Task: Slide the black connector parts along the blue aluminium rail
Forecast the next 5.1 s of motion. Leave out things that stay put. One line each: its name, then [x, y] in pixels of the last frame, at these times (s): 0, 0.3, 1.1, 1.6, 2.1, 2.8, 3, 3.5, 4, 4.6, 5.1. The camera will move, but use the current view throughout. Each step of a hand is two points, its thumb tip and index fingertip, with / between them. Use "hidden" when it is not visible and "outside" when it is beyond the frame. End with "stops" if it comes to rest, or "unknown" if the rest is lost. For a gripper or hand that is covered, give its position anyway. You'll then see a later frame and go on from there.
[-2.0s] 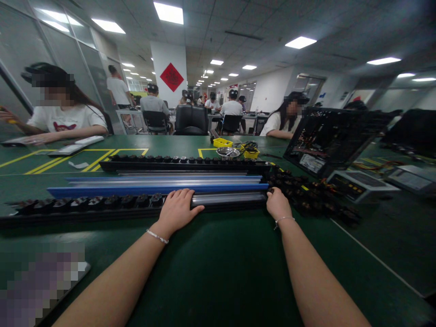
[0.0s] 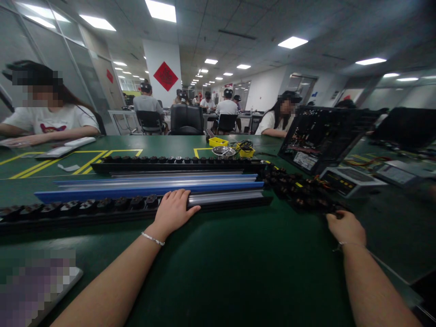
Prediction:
black connector part: [151, 201] [151, 201] hidden hidden [158, 203] [165, 201] [168, 201] [174, 199] [174, 200] [177, 199] [179, 198]
left hand: [199, 206]/[191, 191] [199, 206]/[191, 191] [159, 197]/[160, 193] [153, 201]/[158, 197] [153, 199]/[159, 198] [163, 202]/[168, 194] [164, 202]/[169, 194] [169, 200]/[174, 193] [172, 201]/[174, 192] [175, 201]/[177, 192] [177, 201]/[179, 192]
right hand: [329, 215]/[334, 213] [329, 216]/[334, 213] [247, 196]/[246, 188] [246, 197]/[245, 189] unknown

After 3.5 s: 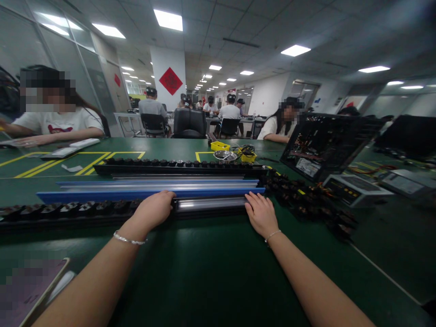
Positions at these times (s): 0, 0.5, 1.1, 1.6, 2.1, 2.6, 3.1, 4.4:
black connector part: [173, 204] [174, 205] [176, 204] [178, 203] [181, 203] [185, 203] [187, 202] [197, 200]
left hand: [169, 205]/[174, 198] [171, 206]/[173, 196] [175, 206]/[177, 197] [177, 206]/[179, 196] [180, 206]/[181, 196] [185, 206]/[187, 196] [190, 217]/[184, 195] [197, 212]/[194, 195]

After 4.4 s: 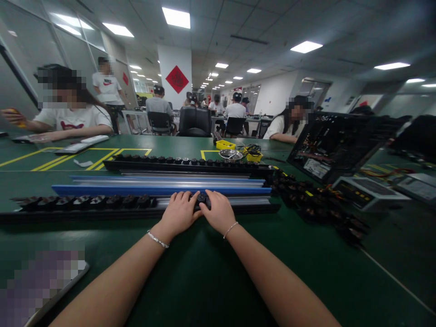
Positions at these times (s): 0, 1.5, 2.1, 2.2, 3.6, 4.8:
black connector part: [202, 198] [202, 199] [210, 199] [211, 199] [221, 199] [224, 198]
right hand: [202, 203]/[205, 191] [202, 201]/[204, 191] [207, 199]/[210, 192] [209, 200]/[210, 192] [218, 200]/[219, 191] [222, 198]/[224, 190]

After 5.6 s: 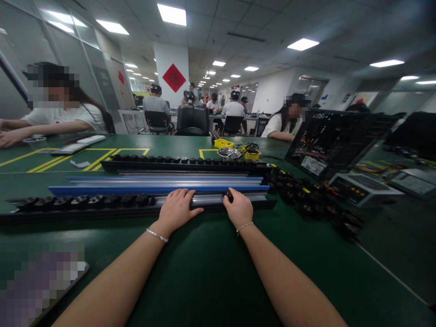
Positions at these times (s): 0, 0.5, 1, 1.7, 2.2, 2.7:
black connector part: [229, 196] [232, 195] [234, 195] [238, 195] stops
right hand: [227, 196]/[228, 188] [227, 196]/[232, 191] [230, 195]/[235, 194] [235, 194]/[239, 193] [237, 194]/[242, 192] [237, 195]/[243, 195]

